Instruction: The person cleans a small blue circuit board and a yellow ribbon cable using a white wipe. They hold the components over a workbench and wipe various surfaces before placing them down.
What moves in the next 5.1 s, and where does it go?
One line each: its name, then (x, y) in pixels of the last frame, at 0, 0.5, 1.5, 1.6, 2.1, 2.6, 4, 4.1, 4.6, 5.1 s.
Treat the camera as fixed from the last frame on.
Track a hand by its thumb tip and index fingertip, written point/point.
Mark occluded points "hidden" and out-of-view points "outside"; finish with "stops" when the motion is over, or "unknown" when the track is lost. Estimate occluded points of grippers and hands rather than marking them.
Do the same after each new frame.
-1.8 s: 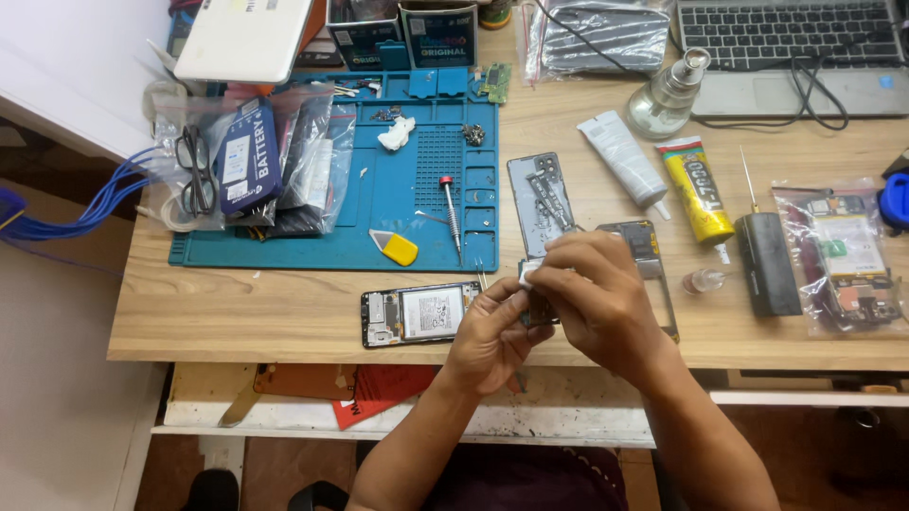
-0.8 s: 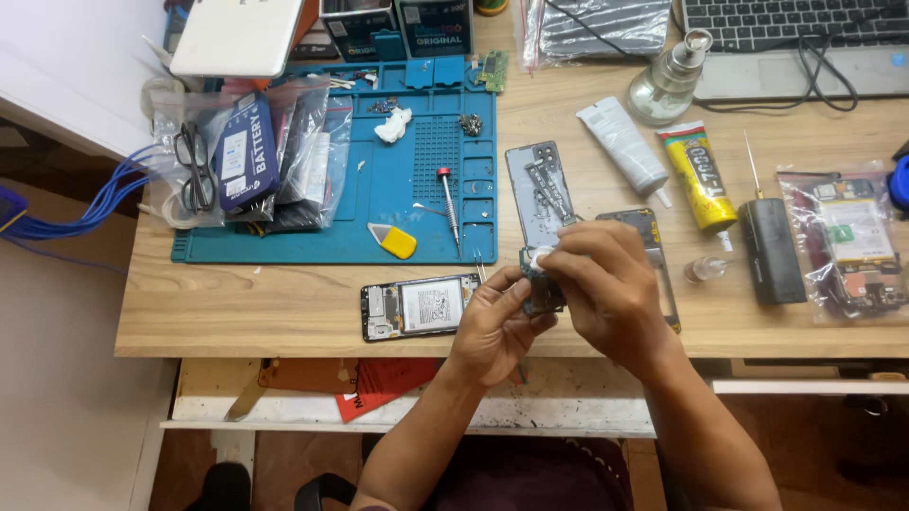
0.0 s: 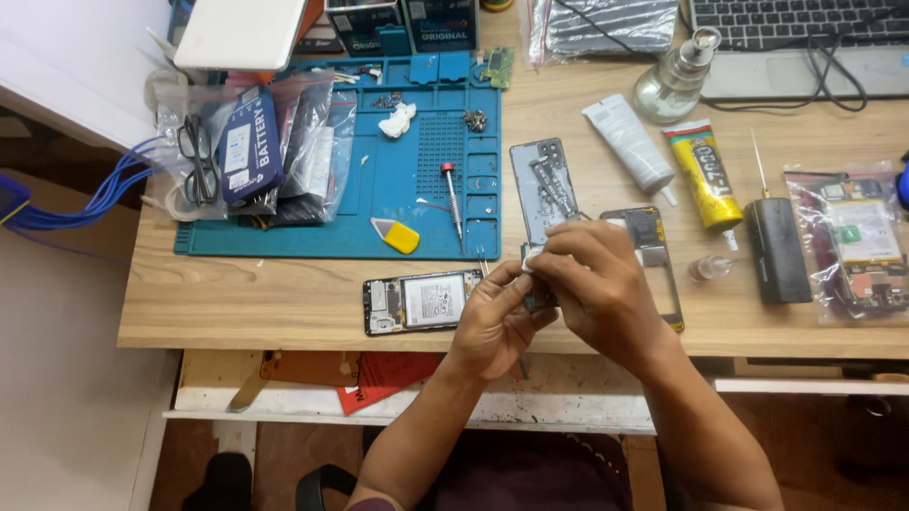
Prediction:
blue phone motherboard with copper shield: (538, 287) (538, 285) (539, 290) (541, 286) (534, 271) (538, 279) (540, 279) (542, 280) (544, 283) (530, 270)
crumpled white wipe: (533, 257) (535, 257) (532, 259) (535, 255) (590, 237) (548, 256) (559, 252) (540, 249) (553, 257) (570, 284)
left hand: (525, 280)/(535, 271) (524, 279)/(534, 270) (528, 280)/(539, 268) (526, 278)/(537, 266) (516, 270)/(524, 260) (522, 278)/(540, 260) (528, 284)/(544, 261) (527, 282)/(543, 263) (529, 283)/(547, 265) (525, 262)/(539, 246)
right hand: (537, 259)/(533, 265) (541, 257)/(536, 266) (537, 257)/(534, 269) (541, 253)/(536, 263) (595, 236)/(603, 213) (552, 263)/(546, 255) (556, 244)/(560, 241) (550, 249)/(554, 247) (552, 260)/(554, 255) (580, 287)/(578, 276)

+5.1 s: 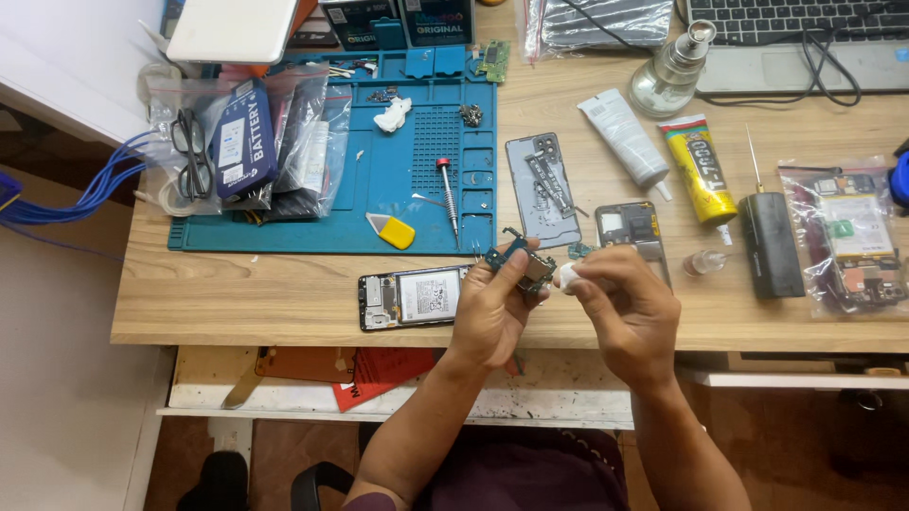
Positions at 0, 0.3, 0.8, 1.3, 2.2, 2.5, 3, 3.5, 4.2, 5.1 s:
blue phone motherboard with copper shield: (527, 264) (533, 261) (532, 258) (515, 256) (431, 289) stops
small narrow blue circuit board: (579, 250) (579, 250) (579, 250) (579, 250) (579, 250) (593, 249) (599, 255) (581, 258) (545, 277) (544, 273)
crumpled white wipe: (567, 277) (574, 260) (562, 258) (526, 260) (645, 285) (582, 282) (588, 288) stops
small clear spray bottle: (704, 263) (704, 263) (704, 263) (704, 263) (704, 263) (704, 263) (704, 263) (716, 268) (608, 276) (596, 271)
left hand: (522, 255)/(536, 240) (499, 249)/(535, 231) (490, 246)/(535, 235) (481, 254)/(522, 246) (434, 287)/(414, 256) (571, 265)/(572, 259) (586, 255)/(594, 246) (579, 267)/(585, 237) (548, 302)/(552, 244) (549, 300)/(552, 245)
right hand: (576, 279)/(574, 268) (580, 261)/(580, 252) (564, 260)/(563, 261) (515, 268)/(518, 268) (648, 284)/(655, 281) (579, 286)/(592, 291) (699, 278)/(761, 264) (690, 258)/(723, 248) (593, 284)/(605, 240) (601, 271)/(588, 266)

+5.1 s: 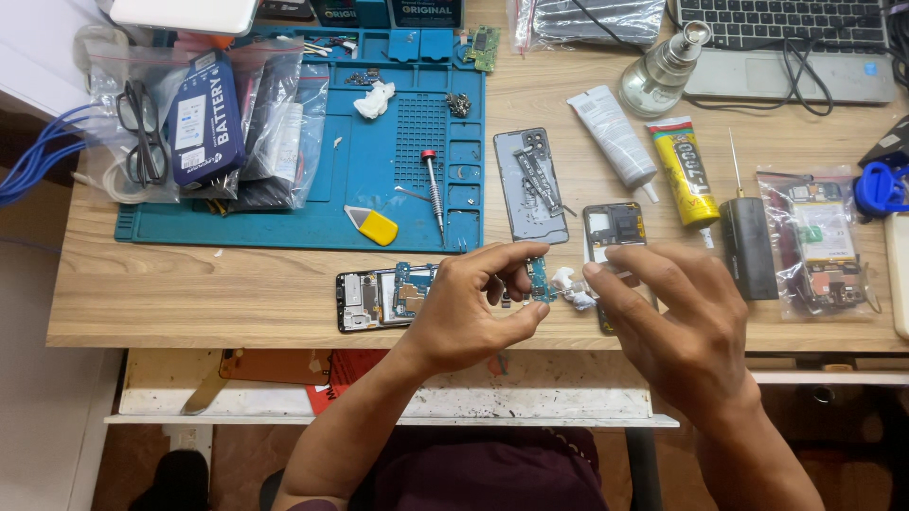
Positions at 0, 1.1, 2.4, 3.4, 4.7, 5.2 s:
crumpled white wipe: (572, 288) (572, 288) (572, 288) (561, 281) (542, 287) (536, 269)
small clear spray bottle: (596, 280) (596, 272) (683, 245) (695, 271) stops
left hand: (545, 307)/(548, 250) (550, 312)/(556, 257) (545, 314)/(553, 255) (529, 320)/(534, 258) stops
right hand: (602, 280)/(590, 275) (599, 274)/(595, 260) (665, 245)/(693, 226) (566, 283)/(562, 276) (548, 293)/(536, 303) (549, 277)/(535, 293)

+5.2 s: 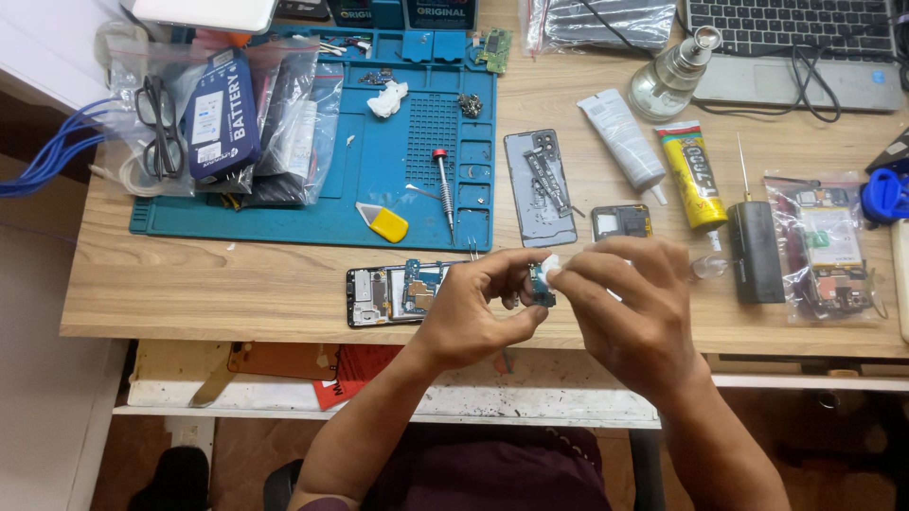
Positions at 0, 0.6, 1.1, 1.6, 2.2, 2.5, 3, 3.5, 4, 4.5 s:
crumpled white wipe: (550, 267) (543, 270) (544, 264) (563, 255) (545, 283) (544, 286) (547, 292) (559, 285) (571, 288) (561, 281)
left hand: (541, 312)/(549, 253) (545, 316)/(553, 261) (545, 318)/(552, 264) (544, 319)/(550, 260) (548, 311)/(552, 251) (531, 274)/(547, 255) stops
right hand: (566, 272)/(552, 287) (554, 270)/(546, 283) (555, 260)/(549, 276) (576, 252)/(568, 265) (559, 281)/(549, 293) (559, 285)/(550, 297) (560, 299)/(548, 308) (570, 290)/(558, 300) (582, 293)/(570, 297) (570, 285)/(560, 292)

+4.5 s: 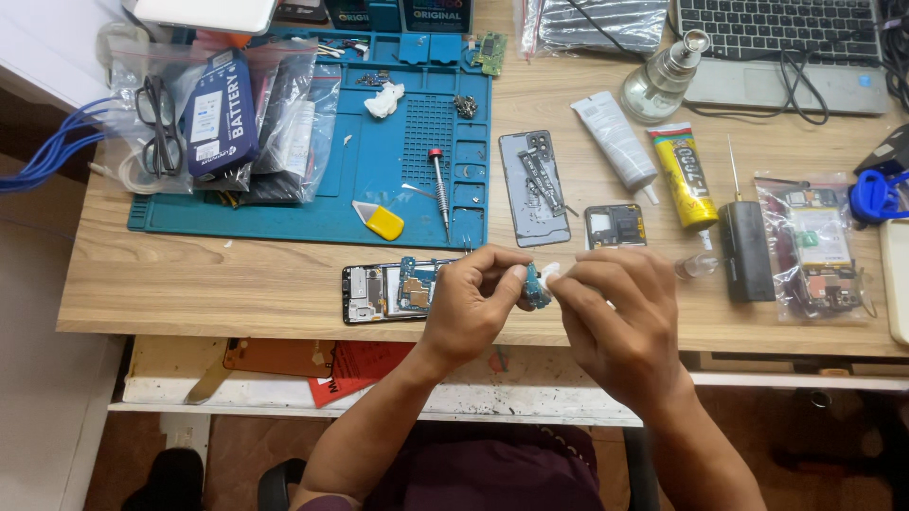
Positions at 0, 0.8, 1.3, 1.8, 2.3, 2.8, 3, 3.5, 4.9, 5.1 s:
crumpled white wipe: (550, 274) (537, 274) (541, 270) (544, 277) (574, 290) (547, 294) (541, 299) (557, 280) (538, 291) (533, 291)
left hand: (521, 271)/(541, 261) (539, 300)/(543, 266) (546, 301)/(546, 266) (542, 306)/(544, 262) (536, 283)/(546, 289) (528, 294)/(523, 243) (543, 308)/(533, 245) (537, 319)/(529, 255) (529, 322)/(540, 267) (529, 322)/(539, 265)
right hand: (559, 279)/(549, 285) (539, 276)/(536, 279) (553, 269)/(544, 285) (560, 277)/(548, 291) (583, 296)/(577, 289) (560, 299)/(555, 293) (553, 305)/(549, 297) (559, 283)/(561, 277) (558, 301)/(547, 308) (555, 304)/(543, 308)

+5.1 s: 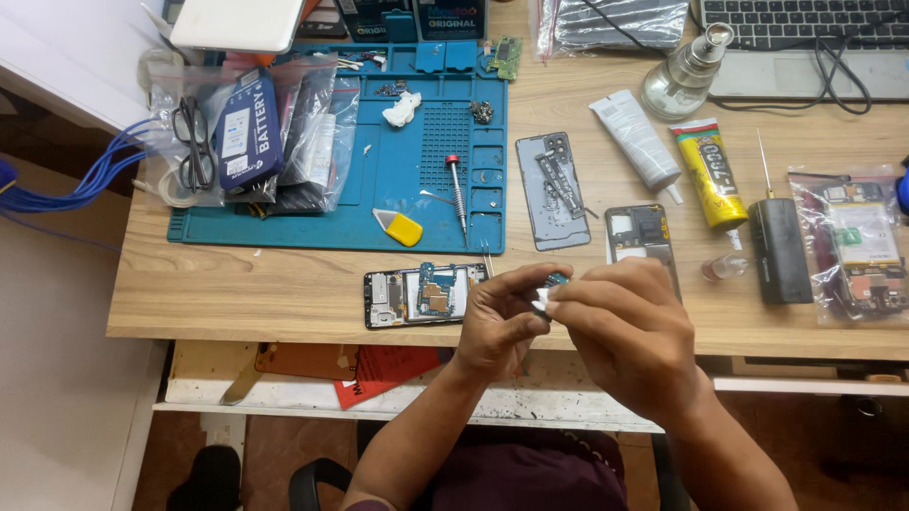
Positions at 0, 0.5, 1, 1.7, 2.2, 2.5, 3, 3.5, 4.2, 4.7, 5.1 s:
crumpled white wipe: (544, 298) (587, 280) (582, 273) (556, 287) (541, 303) (553, 293) (561, 285) (561, 279) (555, 288) (546, 305) (661, 278)
left hand: (543, 328)/(553, 270) (541, 329)/(548, 271) (541, 333)/(526, 239) (543, 322)/(526, 237) (549, 320)/(528, 234) (546, 326)/(528, 236) (546, 326)/(529, 238) (543, 329)/(528, 242) (542, 323)/(524, 240) (547, 327)/(530, 240) (541, 318)/(531, 239)
right hand: (565, 310)/(555, 314) (601, 277)/(608, 292) (598, 269)/(587, 293) (575, 289)/(561, 308) (557, 299)/(550, 313) (566, 293)/(562, 306) (573, 285)/(568, 295) (578, 278)/(571, 290) (570, 286)/(562, 306) (561, 301)/(555, 315) (659, 282)/(672, 287)

